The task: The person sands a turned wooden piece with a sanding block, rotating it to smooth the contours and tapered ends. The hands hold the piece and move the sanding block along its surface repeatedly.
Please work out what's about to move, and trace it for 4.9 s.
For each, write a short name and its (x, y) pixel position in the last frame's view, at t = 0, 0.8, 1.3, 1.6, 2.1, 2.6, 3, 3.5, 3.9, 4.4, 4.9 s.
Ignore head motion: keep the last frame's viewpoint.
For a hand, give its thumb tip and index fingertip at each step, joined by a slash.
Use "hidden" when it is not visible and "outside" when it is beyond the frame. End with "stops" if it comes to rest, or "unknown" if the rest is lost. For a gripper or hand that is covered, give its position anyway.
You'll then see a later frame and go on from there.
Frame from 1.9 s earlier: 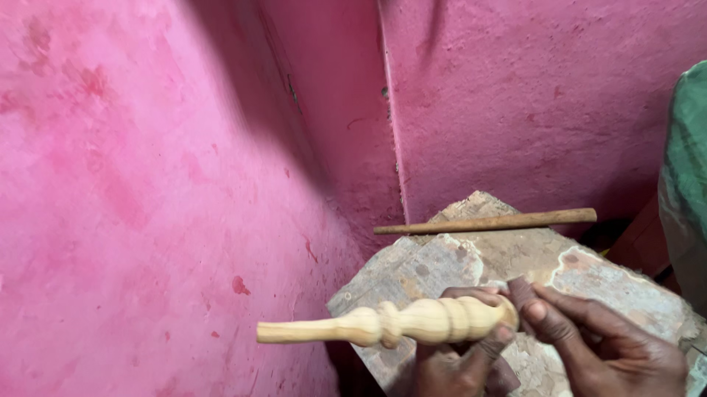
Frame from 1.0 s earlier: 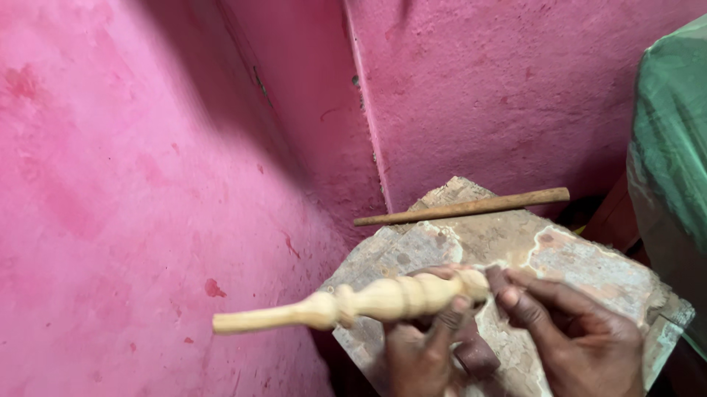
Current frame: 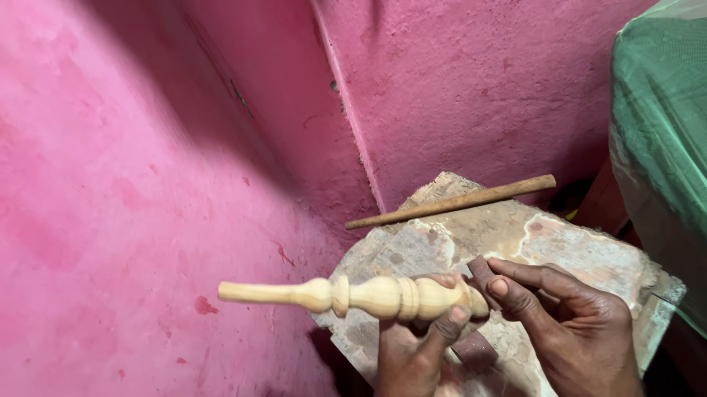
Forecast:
pale turned wooden spindle: (407, 299) (397, 294) (402, 298) (398, 300) (392, 308) (385, 296) (377, 298) (380, 292) (385, 295) (389, 295) (389, 301)
rolled reddish-brown sandpaper: (484, 276) (480, 279) (481, 279) (478, 278) (459, 290) (463, 292) (462, 296) (464, 292) (463, 287) (466, 291) (469, 290)
left hand: (460, 310)/(445, 285) (448, 304)/(434, 278) (450, 304)/(433, 280) (448, 307)/(425, 280) (444, 303)/(418, 280) (434, 297)/(409, 269) (434, 290)/(404, 273) (431, 293)/(408, 272) (442, 296)/(412, 271) (443, 298)/(416, 273) (446, 300)/(414, 279)
right hand: (494, 299)/(489, 274) (489, 301)/(482, 276) (494, 302)/(488, 277) (486, 300)/(480, 274) (469, 310)/(464, 282) (473, 306)/(468, 277) (474, 307)/(470, 280) (478, 309)/(474, 280) (478, 307)/(472, 279) (483, 303)/(480, 277) (488, 300)/(483, 278)

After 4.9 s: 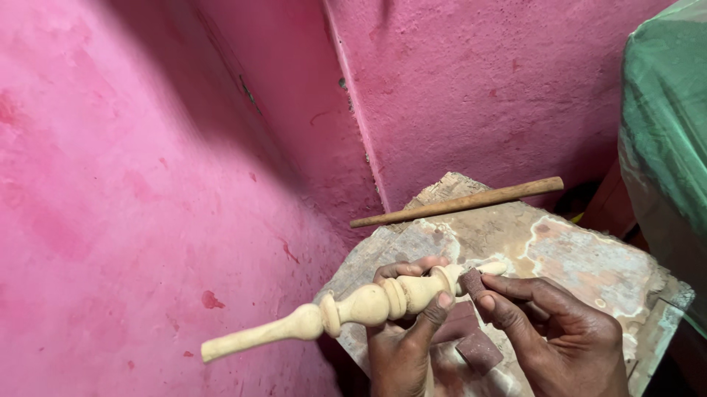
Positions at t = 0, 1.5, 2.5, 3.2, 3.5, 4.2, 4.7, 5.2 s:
pale turned wooden spindle: (394, 299) (397, 306) (399, 304) (395, 307) (393, 303) (400, 290) (377, 290) (385, 287)
rolled reddish-brown sandpaper: (475, 288) (473, 286) (488, 279) (470, 291) (480, 285) (478, 281) (461, 298) (466, 295)
left hand: (452, 298)/(420, 277) (459, 307)/(421, 281) (456, 306)/(426, 274) (460, 304)/(426, 285) (460, 309)/(423, 280) (455, 297)/(432, 263) (427, 285)/(414, 269) (437, 295)/(413, 269)
right hand: (495, 298)/(489, 276) (486, 305)/(484, 277) (493, 299)/(491, 274) (487, 304)/(484, 280) (494, 296)/(493, 272) (489, 300)/(486, 275) (477, 309)/(473, 282) (483, 304)/(477, 283)

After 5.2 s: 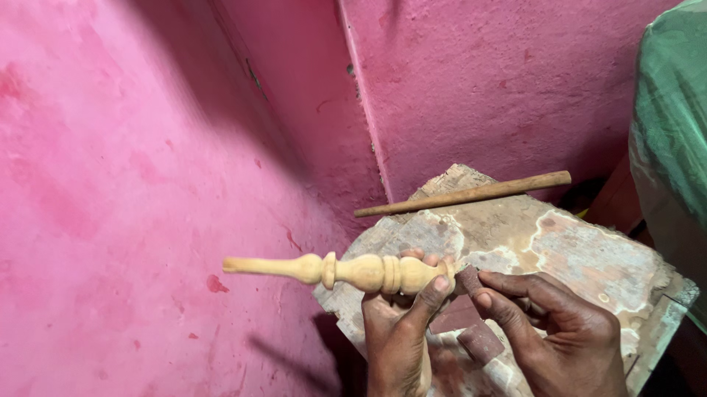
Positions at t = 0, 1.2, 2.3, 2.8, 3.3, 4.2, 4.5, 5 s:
pale turned wooden spindle: (390, 275) (379, 280) (397, 288) (380, 285) (401, 290) (413, 286) (396, 285) (377, 278)
rolled reddish-brown sandpaper: (472, 285) (465, 285) (483, 273) (463, 284) (473, 281) (491, 274) (484, 276) (467, 287)
left hand: (443, 284)/(418, 258) (428, 278)/(394, 255) (452, 281)/(414, 253) (434, 277)/(398, 258) (457, 284)/(417, 265) (470, 289)/(437, 261) (450, 285)/(419, 257) (431, 277)/(402, 255)
right hand: (489, 294)/(484, 273) (477, 305)/(474, 280) (491, 291)/(489, 268) (476, 299)/(476, 278) (487, 297)/(485, 278) (500, 289)/(494, 265) (498, 291)/(493, 268) (489, 297)/(482, 273)

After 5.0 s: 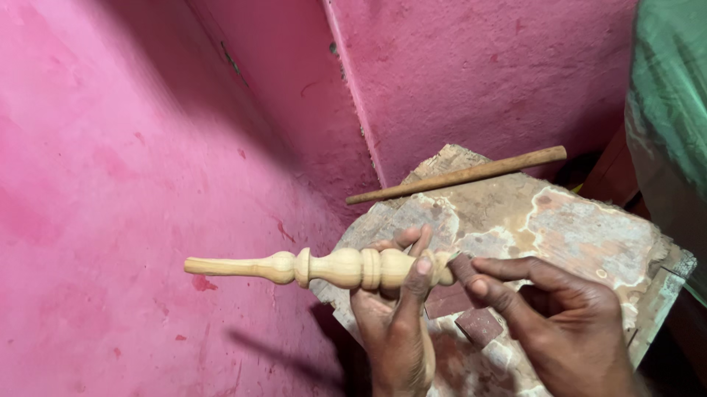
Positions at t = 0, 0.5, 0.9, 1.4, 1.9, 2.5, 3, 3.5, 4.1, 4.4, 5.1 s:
pale turned wooden spindle: (369, 269) (420, 278) (452, 298) (406, 286) (395, 284) (395, 280) (393, 278) (406, 283) (391, 279) (384, 279) (393, 280)
rolled reddish-brown sandpaper: (465, 273) (578, 225) (581, 221) (556, 235) (477, 271) (475, 269) (480, 266) (484, 260) (479, 261) (481, 263) (487, 253)
left hand: (426, 266)/(395, 243) (485, 292)/(451, 257) (526, 326)/(499, 279) (472, 292)/(455, 268) (458, 285)/(440, 266) (457, 278)/(439, 259) (449, 277)/(433, 260) (466, 277)/(439, 257) (451, 268)/(428, 253) (447, 272)/(431, 255) (457, 286)/(425, 255)
right hand: (488, 284)/(480, 258) (606, 227)/(584, 226) (612, 230)/(595, 225) (573, 242)/(566, 220) (492, 280)/(492, 250) (490, 279)/(486, 249) (495, 278)/(489, 252) (492, 278)/(485, 249) (494, 273)/(489, 246) (497, 271)/(497, 247) (492, 270)/(489, 244)

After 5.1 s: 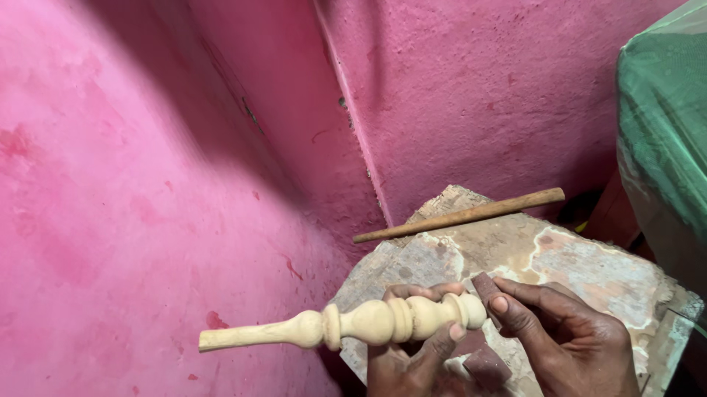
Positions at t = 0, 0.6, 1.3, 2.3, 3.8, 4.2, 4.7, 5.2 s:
pale turned wooden spindle: (399, 320) (397, 310) (393, 317) (383, 312) (397, 313) (384, 307) (385, 319) (390, 315)
rolled reddish-brown sandpaper: (487, 294) (488, 298) (469, 303) (470, 311) (482, 292) (475, 312) (481, 305) (476, 303)
left hand: (459, 326)/(428, 296) (450, 319)/(438, 291) (458, 316)/(432, 293) (436, 307)/(414, 291) (446, 316)/(410, 286) (439, 313)/(405, 284) (426, 302)/(392, 286) (430, 305)/(398, 282)
right hand: (493, 311)/(489, 286) (488, 308)/(486, 286) (475, 325)/(478, 295) (483, 312)/(484, 292) (493, 308)/(493, 294) (491, 318)/(497, 298) (497, 308)/(500, 289) (496, 310)/(499, 286)

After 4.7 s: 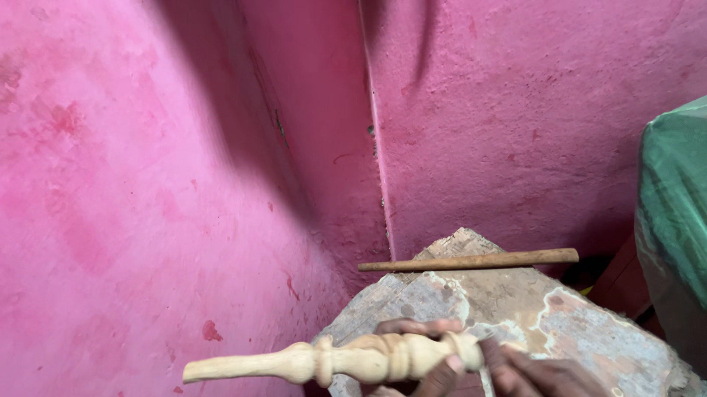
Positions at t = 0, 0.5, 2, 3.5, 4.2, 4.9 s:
pale turned wooden spindle: (395, 357) (400, 354) (387, 344) (409, 345) (394, 352) (451, 366)
rolled reddish-brown sandpaper: (494, 357) (487, 354) (488, 357) (503, 352) (640, 314) (575, 346)
left hand: (442, 347)/(406, 323) (445, 350)/(411, 320) (444, 358)/(413, 319) (462, 368)/(427, 321) (442, 356)/(413, 324) (458, 355)/(458, 311)
right hand: (510, 363)/(515, 343) (509, 366)/(513, 340) (502, 367)/(502, 345) (508, 377)/(505, 349) (675, 323)/(641, 313) (594, 353)/(573, 341)

